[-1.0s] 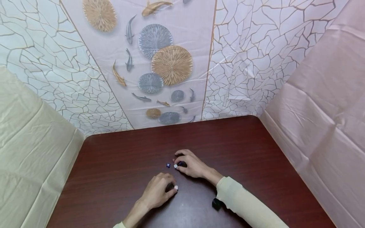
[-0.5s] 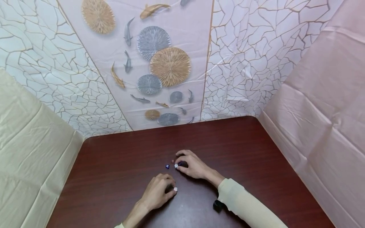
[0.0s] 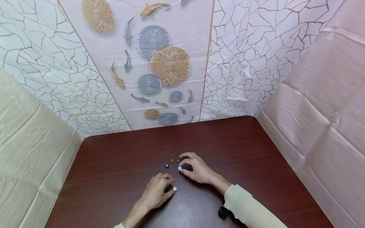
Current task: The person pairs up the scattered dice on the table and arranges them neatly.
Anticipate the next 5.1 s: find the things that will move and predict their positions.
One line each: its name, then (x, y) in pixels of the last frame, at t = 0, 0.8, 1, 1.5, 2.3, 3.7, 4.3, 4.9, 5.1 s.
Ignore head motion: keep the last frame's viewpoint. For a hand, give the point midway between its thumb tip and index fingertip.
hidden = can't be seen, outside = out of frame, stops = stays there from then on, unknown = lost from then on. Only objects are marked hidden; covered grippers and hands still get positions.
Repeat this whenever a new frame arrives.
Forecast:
white die: (180, 168) (182, 181) (182, 184) (181, 188) stops
left hand: (179, 188) (178, 188) (179, 189) (179, 189) (179, 189) (179, 189) (178, 183) (170, 170) (169, 167)
right hand: (183, 168) (185, 181) (186, 183) (185, 187) stops

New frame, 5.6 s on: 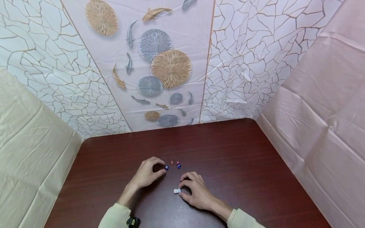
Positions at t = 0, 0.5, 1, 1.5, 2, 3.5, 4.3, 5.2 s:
blue die: (167, 168) (166, 167) (167, 168) (167, 168) (166, 168) (172, 181) stops
left hand: (169, 167) (171, 167) (171, 167) (171, 167) (170, 168) (176, 180) stops

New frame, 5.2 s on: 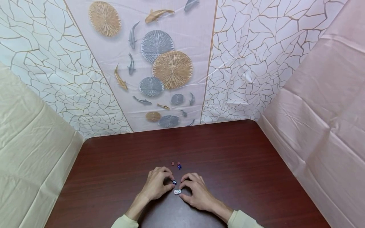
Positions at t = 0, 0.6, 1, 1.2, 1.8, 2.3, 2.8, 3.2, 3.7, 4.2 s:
right hand: (183, 192) (185, 186) (188, 176) (189, 172) (188, 166) (185, 166) stops

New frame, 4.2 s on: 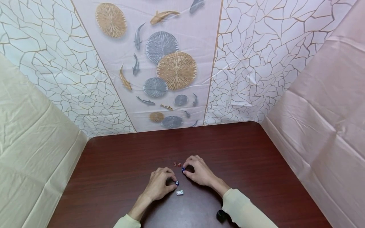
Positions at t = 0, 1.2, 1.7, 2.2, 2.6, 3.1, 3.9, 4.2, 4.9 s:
blue die: (184, 170) (183, 180) (182, 182) stops
right hand: (187, 169) (187, 180) (185, 182) stops

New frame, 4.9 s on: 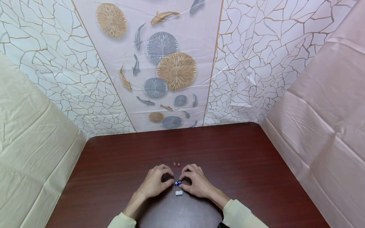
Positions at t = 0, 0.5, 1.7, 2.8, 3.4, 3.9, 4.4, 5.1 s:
red die: (175, 165) (175, 165) (175, 165) (174, 165) (174, 164) (174, 165) (175, 169) (175, 173)
left hand: (177, 178) (175, 171) (176, 163) (178, 164) (178, 164) (178, 165) (179, 168) (179, 173)

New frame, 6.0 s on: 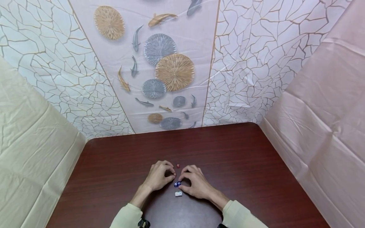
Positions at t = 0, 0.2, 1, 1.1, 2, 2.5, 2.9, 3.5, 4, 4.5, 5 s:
right hand: (183, 184) (183, 184) (185, 178) (186, 176) (186, 167) (183, 165) stops

